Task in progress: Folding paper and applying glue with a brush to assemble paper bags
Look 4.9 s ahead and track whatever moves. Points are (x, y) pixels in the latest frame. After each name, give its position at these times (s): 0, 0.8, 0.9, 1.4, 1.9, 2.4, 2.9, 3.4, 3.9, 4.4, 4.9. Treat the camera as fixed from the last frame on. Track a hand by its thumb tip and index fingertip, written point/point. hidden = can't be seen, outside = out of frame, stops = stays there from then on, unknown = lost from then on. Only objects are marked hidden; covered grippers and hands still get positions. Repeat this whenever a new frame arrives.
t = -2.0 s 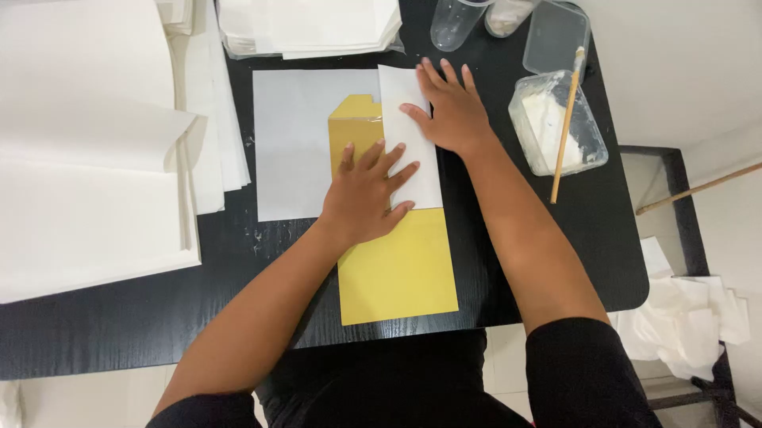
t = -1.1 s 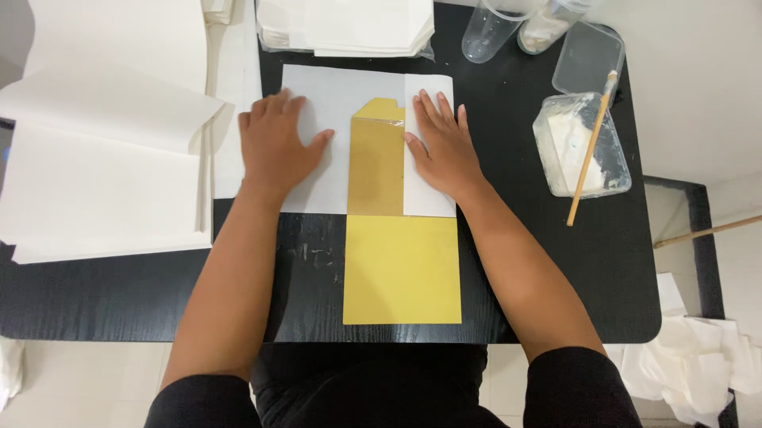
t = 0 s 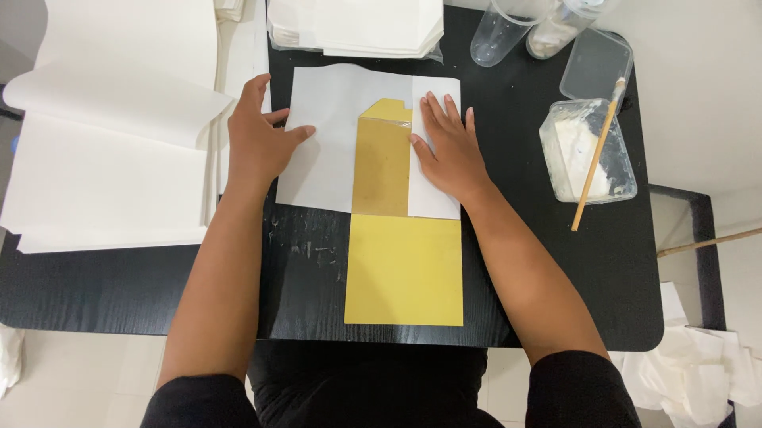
white paper sheet: (374, 143) (377, 143) (378, 143) (383, 139) (410, 143) stops
stack of folded white paper bags: (355, 21) (355, 21) (355, 21) (355, 21) (355, 21) (355, 21) (370, 22) (368, 17) (369, 16) (364, 2) (360, 1)
left hand: (311, 130)/(270, 78) (309, 128)/(298, 125) (308, 126)/(299, 129) (316, 100)/(321, 127) (413, 121)/(400, 141) (415, 135)/(404, 154) (349, 70)/(376, 32) (327, 50)/(347, 19) (357, 43)/(367, 53) (374, 41)/(389, 34) (426, 139)/(389, 59)
right hand: (415, 135)/(422, 100) (414, 134)/(423, 102) (414, 134)/(423, 101) (413, 134)/(422, 102) (417, 137)/(423, 103) (428, 130)/(422, 102) (410, 137)/(426, 100) (410, 142)/(424, 99) (410, 141)/(422, 98) (410, 140)/(423, 96) (430, 131)/(422, 102)

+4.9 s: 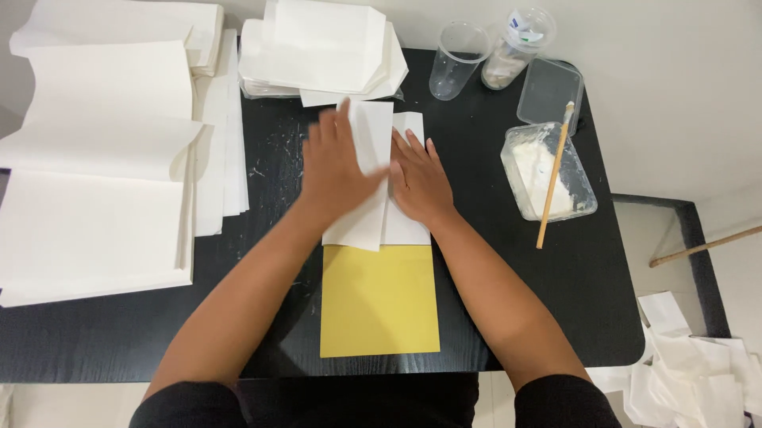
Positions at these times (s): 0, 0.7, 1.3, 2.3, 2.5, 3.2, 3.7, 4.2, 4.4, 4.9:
white paper sheet: (376, 176) (346, 174) (348, 174) (352, 173) (348, 173) (359, 172) (376, 169) stops
left hand: (388, 170)/(345, 101) (284, 149)/(261, 135) (288, 145)/(283, 159) (292, 168)/(280, 162) (301, 177)/(280, 149) (292, 198)/(296, 177) (360, 190)/(349, 170) (314, 233)/(333, 184) (353, 238)/(365, 191) (383, 243)/(389, 206)
right hand: (393, 163)/(385, 136) (367, 172)/(386, 136) (375, 165)/(385, 135) (378, 166)/(386, 136) (379, 164)/(386, 136) (379, 166)/(385, 135) (379, 166)/(385, 134) (378, 168)/(385, 137) (381, 168)/(385, 135) (395, 163)/(387, 134)

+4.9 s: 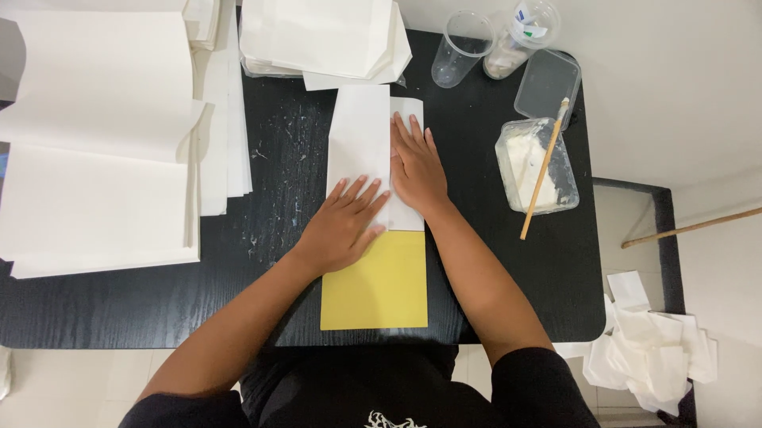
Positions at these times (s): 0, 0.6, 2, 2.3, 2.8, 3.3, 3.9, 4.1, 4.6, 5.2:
white paper sheet: (375, 160) (376, 159) (389, 181) stops
left hand: (382, 228)/(389, 193) (373, 210)/(357, 161) (386, 234)/(373, 182) (388, 232)/(377, 180) (409, 216)/(398, 159) (404, 202)/(397, 152) (400, 200)/(398, 153) (399, 200)/(398, 153) (398, 200)/(396, 154) (384, 152)/(365, 108)
right hand: (396, 151)/(389, 121) (416, 140)/(430, 130) (406, 135)/(411, 108) (412, 161)/(410, 132) (409, 160)/(415, 127) (410, 186)/(418, 150) (402, 190)/(407, 158) (401, 191)/(406, 157) (401, 192)/(397, 162) (397, 190)/(395, 162)

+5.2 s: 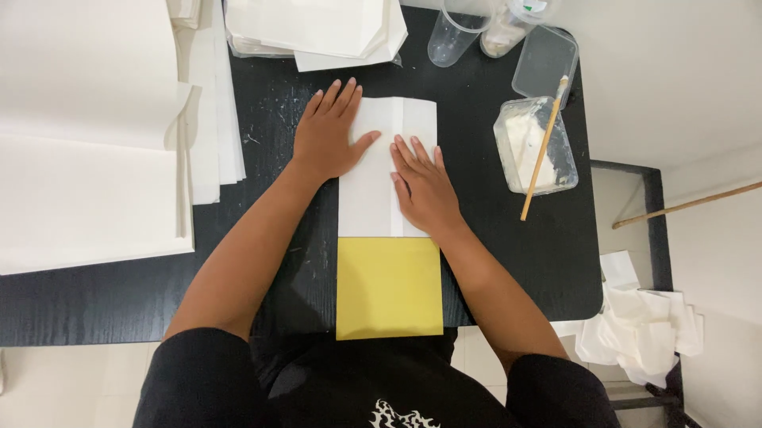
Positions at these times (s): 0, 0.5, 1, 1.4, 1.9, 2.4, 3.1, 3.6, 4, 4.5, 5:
white paper sheet: (388, 165) (388, 151) (389, 150) (389, 149) (390, 148) (391, 148) (396, 150) stops
left hand: (379, 136)/(359, 90) (380, 201)/(362, 149) (379, 137)/(356, 88) (374, 175)/(357, 125) (376, 186)/(354, 134) (374, 218)/(376, 176) (380, 220)/(388, 181) (378, 134)/(362, 86) (401, 214)/(369, 156) (399, 192)/(379, 145) (401, 197)/(373, 149)
right hand: (394, 175)/(391, 146) (395, 159)/(390, 130) (395, 158)/(391, 129) (396, 158)/(391, 129) (397, 158)/(392, 129) (400, 161)/(399, 129) (400, 166)/(405, 132) (401, 164)/(406, 132) (407, 161)/(407, 130) (420, 159)/(412, 132) (424, 159)/(404, 137)

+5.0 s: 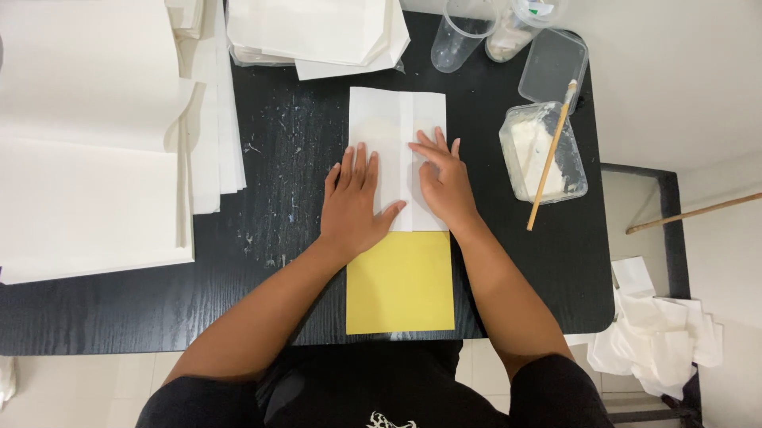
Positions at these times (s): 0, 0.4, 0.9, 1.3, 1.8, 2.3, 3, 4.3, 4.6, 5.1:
white paper sheet: (398, 159) (398, 157) (399, 158) (398, 157) (396, 155) (386, 153) (385, 156) (364, 158) stops
left hand: (403, 205)/(374, 156) (403, 206)/(374, 157) (402, 205)/(375, 156) (411, 207)/(377, 152) (391, 201)/(357, 140) (330, 186)/(309, 119) (316, 166)/(332, 136) (268, 62)/(288, 67) (329, 74)/(318, 73) (361, 103)/(364, 77)
right hand: (426, 166)/(406, 144) (425, 163)/(409, 138) (428, 172)/(416, 139) (421, 165)/(412, 135) (404, 166)/(397, 134) (408, 159)/(399, 135) (393, 168)/(401, 133) stops

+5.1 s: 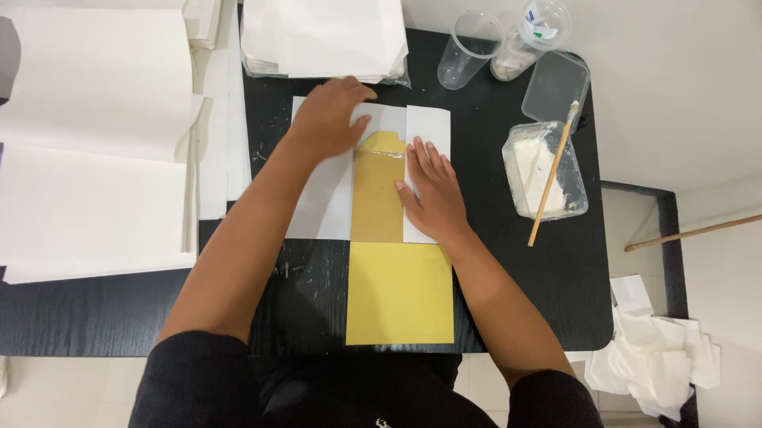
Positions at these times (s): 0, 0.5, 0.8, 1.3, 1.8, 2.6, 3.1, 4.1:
white paper sheet: (371, 171) (371, 171) (373, 172) (384, 168) stops
wooden glue brush: (552, 174) (552, 174) (552, 174) (555, 178) (578, 178) (653, 169) (667, 176) (667, 174)
left hand: (367, 118)/(372, 93) (402, 214)/(403, 171) (405, 216)/(402, 168) (413, 215)/(414, 167) stops
right hand: (401, 183)/(407, 146) (408, 180)/(410, 148) (465, 170)/(467, 147) (563, 164)/(583, 147) (591, 170)/(581, 160) (620, 168)/(615, 161) (625, 170)/(616, 162) (634, 169)/(626, 160)

